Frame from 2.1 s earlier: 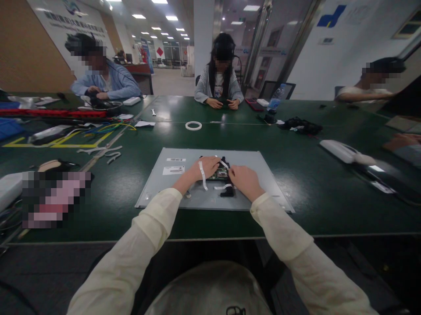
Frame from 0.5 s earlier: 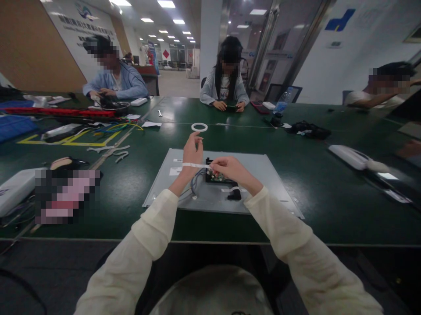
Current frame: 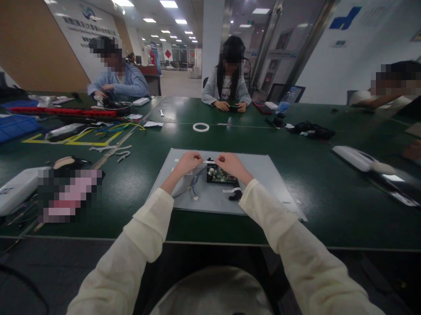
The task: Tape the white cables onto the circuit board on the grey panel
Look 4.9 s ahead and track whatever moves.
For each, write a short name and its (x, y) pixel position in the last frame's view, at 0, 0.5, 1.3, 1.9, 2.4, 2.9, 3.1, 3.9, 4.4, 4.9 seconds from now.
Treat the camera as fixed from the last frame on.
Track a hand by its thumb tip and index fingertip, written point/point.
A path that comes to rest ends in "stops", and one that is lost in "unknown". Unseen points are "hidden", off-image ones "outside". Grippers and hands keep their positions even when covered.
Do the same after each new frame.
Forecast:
grey metal panel: (222, 182) (222, 182) (222, 182) (222, 182) (223, 182) (253, 174) (265, 176) (319, 181) (327, 179) (327, 179)
left hand: (203, 160)/(202, 164) (204, 163)/(203, 164) (197, 163)/(190, 157) (187, 159)/(180, 155) (183, 158)/(177, 154) (184, 157)/(181, 154) (187, 157)/(183, 154) (196, 163)/(194, 159) (198, 163)/(198, 156) (205, 166)/(208, 159)
right hand: (216, 161)/(216, 165) (215, 163)/(217, 166) (220, 163)/(219, 163) (198, 196)/(192, 181) (192, 209)/(183, 195) (209, 178)/(204, 169) (219, 171)/(214, 163) (266, 155)/(269, 150) (277, 159)/(286, 153) (285, 159)/(296, 155)

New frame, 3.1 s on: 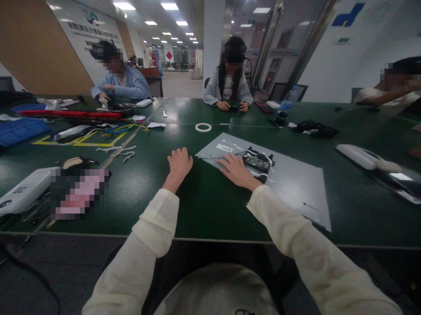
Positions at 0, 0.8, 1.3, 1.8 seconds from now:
grey metal panel: (268, 174) (323, 180) (331, 177) (331, 177)
left hand: (190, 157)/(186, 154) (200, 162)/(198, 158) (202, 162)/(201, 156) (209, 165)/(211, 158)
right hand: (222, 170)/(217, 162) (269, 153)/(272, 149) (280, 158)/(289, 151) (288, 157)/(299, 154)

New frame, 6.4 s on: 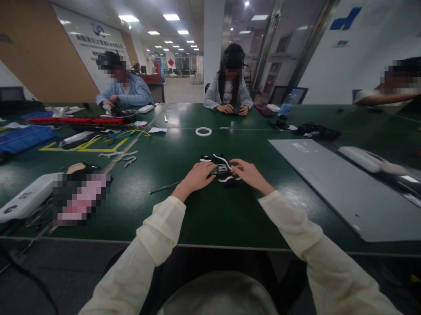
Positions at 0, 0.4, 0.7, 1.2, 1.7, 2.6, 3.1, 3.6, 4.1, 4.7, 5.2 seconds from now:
grey metal panel: (339, 181) (339, 181) (339, 181) (339, 181) (343, 183) (334, 185) (330, 186) (317, 188) (306, 189) (291, 191) (291, 191)
green circuit board in black bracket with cables: (219, 170) (220, 171) (218, 169) (216, 169) (216, 170) (216, 169) (216, 170) (217, 171) (214, 163) (209, 152) (213, 161)
left hand: (215, 176)/(218, 167) (214, 176)/(218, 168) (213, 171)/(215, 164) (203, 165)/(202, 157) (206, 165)/(203, 161) (212, 178)/(210, 165) (211, 177)/(210, 165) (211, 178)/(208, 167) (207, 171)/(204, 160) (202, 164)/(198, 152) (206, 170)/(202, 158)
right hand: (232, 169)/(228, 164) (237, 169)/(232, 168) (236, 167)/(233, 161) (225, 177)/(222, 164) (272, 162)/(279, 157) (275, 161)/(272, 161) (268, 163)/(274, 162) (257, 170)/(261, 164) (248, 174)/(249, 165) (231, 181)/(230, 170) (234, 174)/(234, 176)

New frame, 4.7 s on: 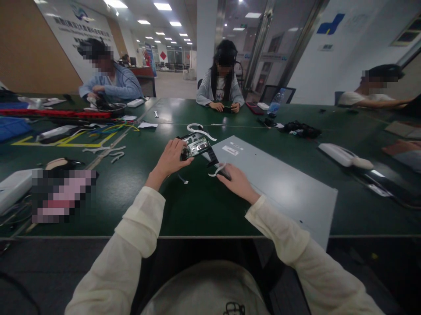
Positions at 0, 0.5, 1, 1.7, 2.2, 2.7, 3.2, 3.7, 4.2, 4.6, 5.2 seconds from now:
grey metal panel: (274, 184) (274, 184) (274, 184) (272, 184) (261, 189) (244, 198) (238, 198) (238, 198) (226, 191) (216, 180) (212, 179)
green circuit board in black bracket with cables: (195, 146) (199, 154) (199, 155) (195, 153) (192, 140) (217, 155) (224, 175) (219, 172) (219, 172) (219, 172) (205, 166)
white tape strip: (216, 171) (216, 172) (217, 171) (224, 160) (216, 168) (195, 186) (286, 168) (313, 177) (285, 167) (266, 160) (222, 138)
left hand: (191, 159)/(187, 147) (195, 165)/(192, 153) (195, 165)/(192, 153) (192, 163)/(188, 151) (183, 158)/(181, 143) (208, 173)/(208, 159) (214, 188)/(218, 166) (175, 151)/(177, 152) (166, 151)/(168, 153) (162, 153)/(160, 152) (201, 170)/(195, 146)
right hand: (219, 175)/(219, 165) (222, 168)/(222, 171) (222, 167)/(224, 173) (222, 175)/(225, 164) (208, 201)/(211, 177) (197, 248)/(188, 210) (280, 201)/(279, 183) (315, 191)/(311, 183) unknown

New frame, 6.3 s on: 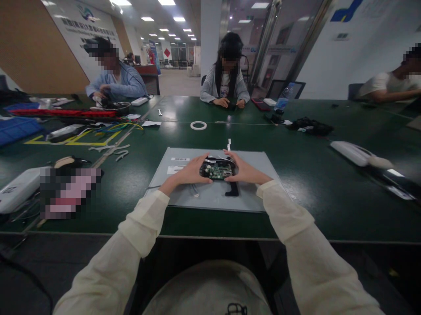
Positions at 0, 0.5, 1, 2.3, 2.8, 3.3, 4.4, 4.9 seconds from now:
white tape strip: (229, 144) (229, 142) (229, 143) (235, 183) (233, 184) (227, 184) stops
left hand: (212, 183)/(210, 153) (211, 182)/(209, 151) (211, 182)/(209, 151) (229, 181)/(225, 185) (222, 183)/(216, 185) (200, 155)/(200, 156) (205, 161)/(205, 158) (201, 163)/(210, 157)
right hand: (227, 182)/(223, 152) (226, 180)/(223, 152) (226, 181)/(223, 152) (240, 181)/(239, 178) (248, 181)/(249, 176) (232, 155)/(230, 153) (211, 162)/(211, 156) (216, 161)/(211, 152)

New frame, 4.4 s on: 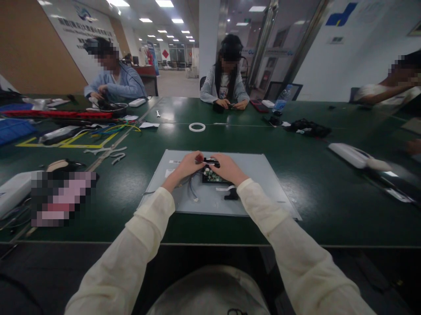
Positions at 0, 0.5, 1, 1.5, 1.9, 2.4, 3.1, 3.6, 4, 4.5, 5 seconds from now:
white tape strip: (209, 164) (208, 163) (208, 162) (209, 161) (209, 161) (203, 151) (208, 160) (207, 162) stops
left hand: (204, 164)/(204, 161) (200, 166)/(209, 160) (203, 162)/(208, 159) (205, 163)/(209, 158) (205, 163)/(207, 163) (203, 154)/(201, 153) (209, 162)/(207, 164) (203, 162)/(202, 166) (202, 161)/(201, 165) (201, 164)/(195, 163) (197, 164)/(188, 161)
right hand: (210, 165)/(210, 159) (215, 164)/(210, 154) (211, 161)/(209, 154) (214, 160)/(209, 155) (217, 162)/(211, 154) (220, 163)/(213, 153) (210, 160)/(210, 163) (212, 162)/(211, 162) stops

